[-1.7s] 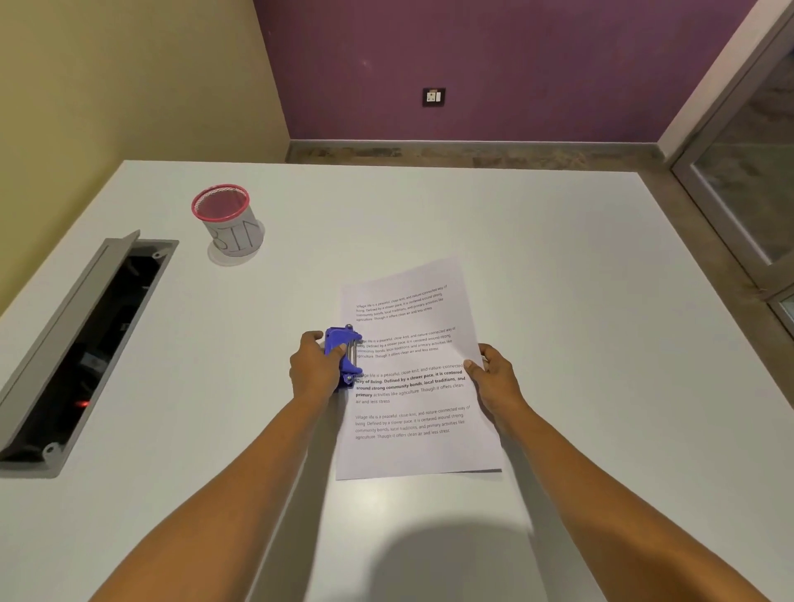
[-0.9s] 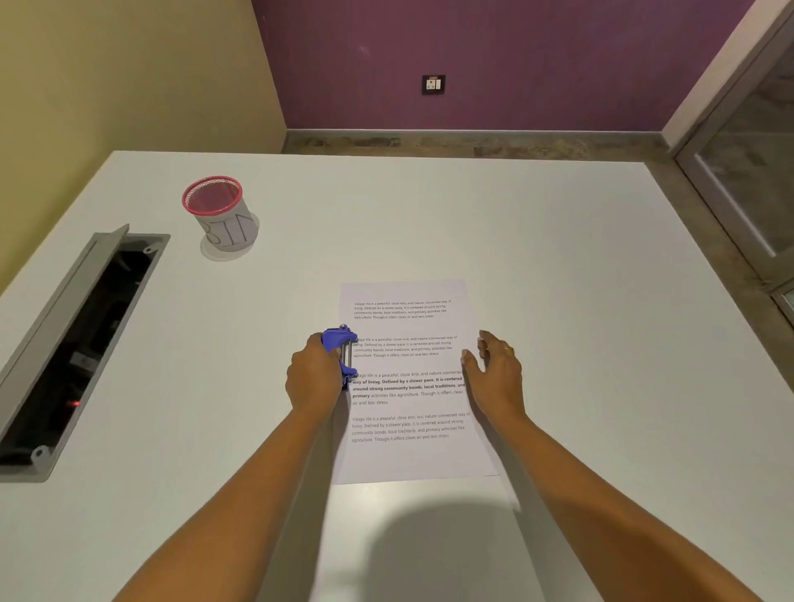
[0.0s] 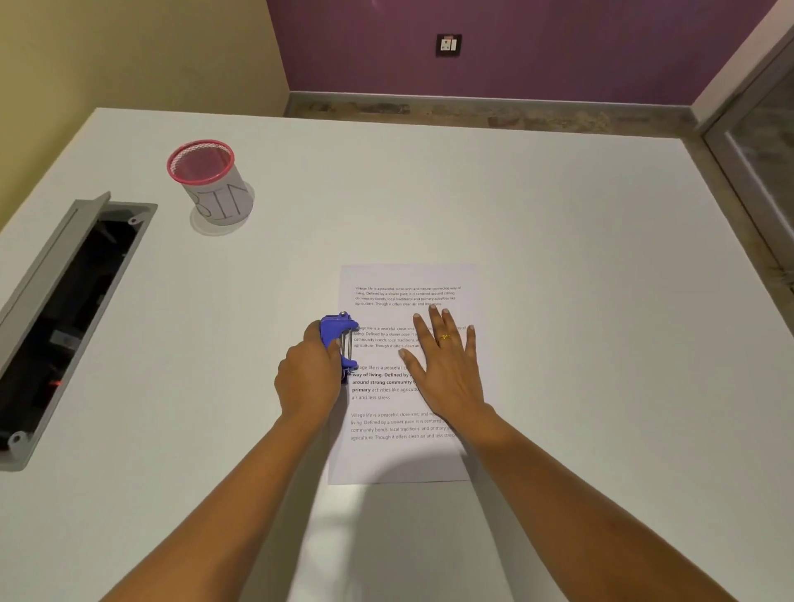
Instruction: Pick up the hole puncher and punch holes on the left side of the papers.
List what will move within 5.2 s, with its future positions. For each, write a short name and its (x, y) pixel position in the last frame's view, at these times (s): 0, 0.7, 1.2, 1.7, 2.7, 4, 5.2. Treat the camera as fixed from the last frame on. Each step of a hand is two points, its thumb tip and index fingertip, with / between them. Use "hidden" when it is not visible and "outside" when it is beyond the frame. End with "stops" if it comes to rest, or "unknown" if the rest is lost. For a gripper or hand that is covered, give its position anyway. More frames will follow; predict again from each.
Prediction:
blue hole puncher: (339, 344) (338, 349) (340, 349) (338, 349) (339, 347) (334, 345) (208, 340)
left hand: (326, 338)/(321, 322) (330, 284)/(315, 280) (321, 290)/(314, 285) (317, 292)/(313, 283) (317, 291)/(315, 282) (318, 285)/(309, 288) (203, 312)/(190, 312)

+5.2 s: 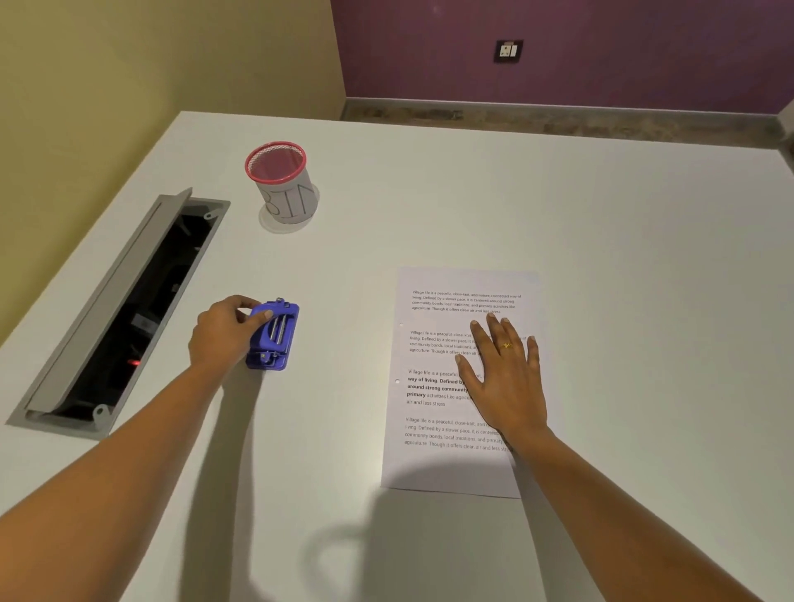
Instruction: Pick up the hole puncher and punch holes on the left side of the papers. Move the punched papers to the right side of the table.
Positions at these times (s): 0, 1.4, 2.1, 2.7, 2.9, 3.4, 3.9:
printed white papers: (469, 372) (470, 373) (492, 335) (495, 340) (491, 334) (482, 330) (561, 295)
left hand: (270, 307)/(257, 306) (413, 352)/(416, 349) (417, 329)/(431, 329) (391, 388)/(397, 368) (375, 399)/(381, 387) (384, 397)/(381, 383) (478, 361)/(465, 343)
right hand: (463, 356)/(477, 323) (463, 356)/(476, 324) (563, 366)/(559, 354) (561, 429)/(563, 416) (554, 443)/(550, 431) (569, 429)/(564, 424) (671, 372)/(659, 358)

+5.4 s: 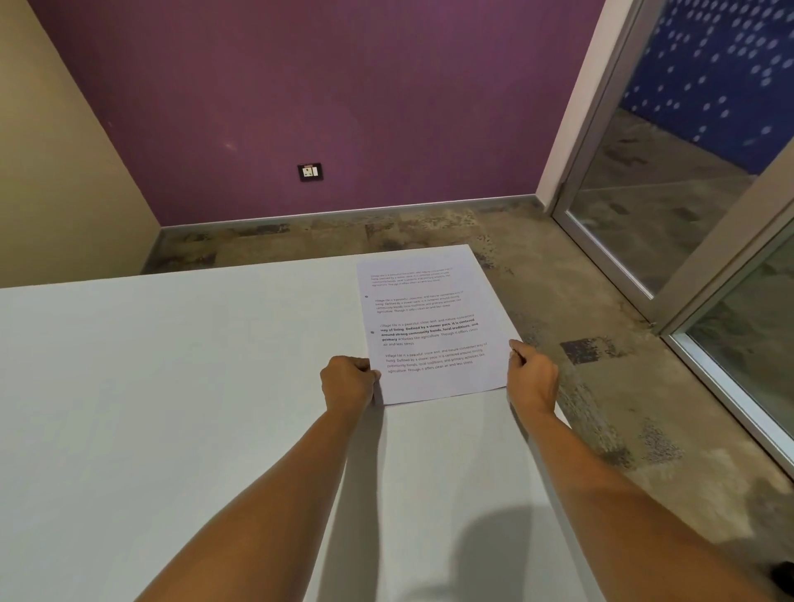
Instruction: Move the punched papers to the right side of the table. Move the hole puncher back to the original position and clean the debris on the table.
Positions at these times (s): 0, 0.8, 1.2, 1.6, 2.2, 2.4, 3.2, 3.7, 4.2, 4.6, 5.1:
left hand: (373, 373)/(375, 364) (381, 425)/(378, 407) (333, 532)/(326, 505) outside outside outside outside outside outside outside outside
right hand: (521, 354)/(517, 342) (510, 403)/(529, 380) (456, 500)/(478, 460) outside/(338, 593) outside outside outside/(108, 600) outside outside/(108, 601) outside outside

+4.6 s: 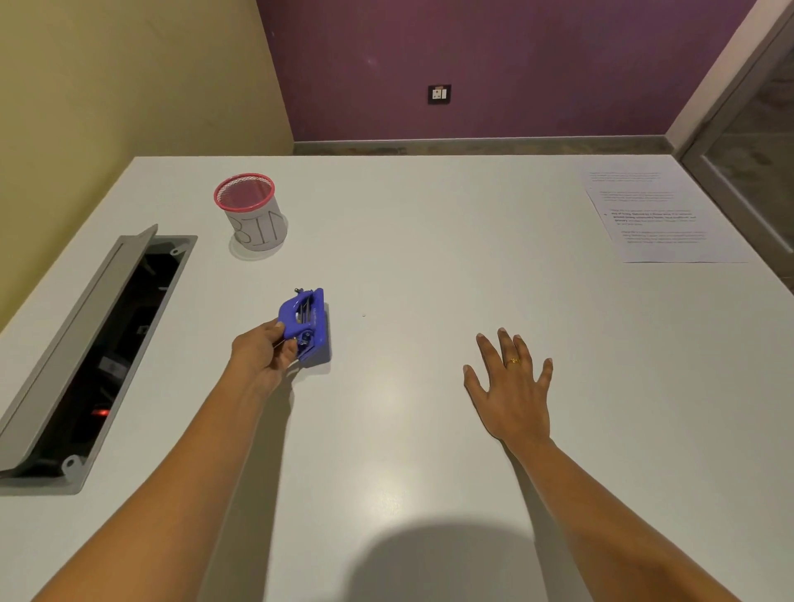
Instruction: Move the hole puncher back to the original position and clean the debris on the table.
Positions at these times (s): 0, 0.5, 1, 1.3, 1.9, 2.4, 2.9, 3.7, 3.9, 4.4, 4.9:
blue hole puncher: (305, 324) (299, 318) (237, 340) (221, 342) (208, 350) stops
left hand: (282, 327)/(288, 322) (286, 328)/(291, 322) (206, 336)/(213, 326) (193, 339)/(196, 327) (184, 342)/(177, 335) (294, 346)/(289, 322) (287, 346)/(289, 325) (293, 316)/(283, 293) (290, 308)/(280, 285) stops
right hand: (470, 368)/(482, 337) (470, 368)/(482, 336) (469, 368)/(482, 336) (469, 367)/(482, 336) (370, 339)/(386, 308) (326, 361)/(323, 331) (367, 407)/(336, 388) (337, 300)/(330, 302) (307, 237)/(301, 239) (266, 174)/(256, 174) (256, 178)/(249, 177)

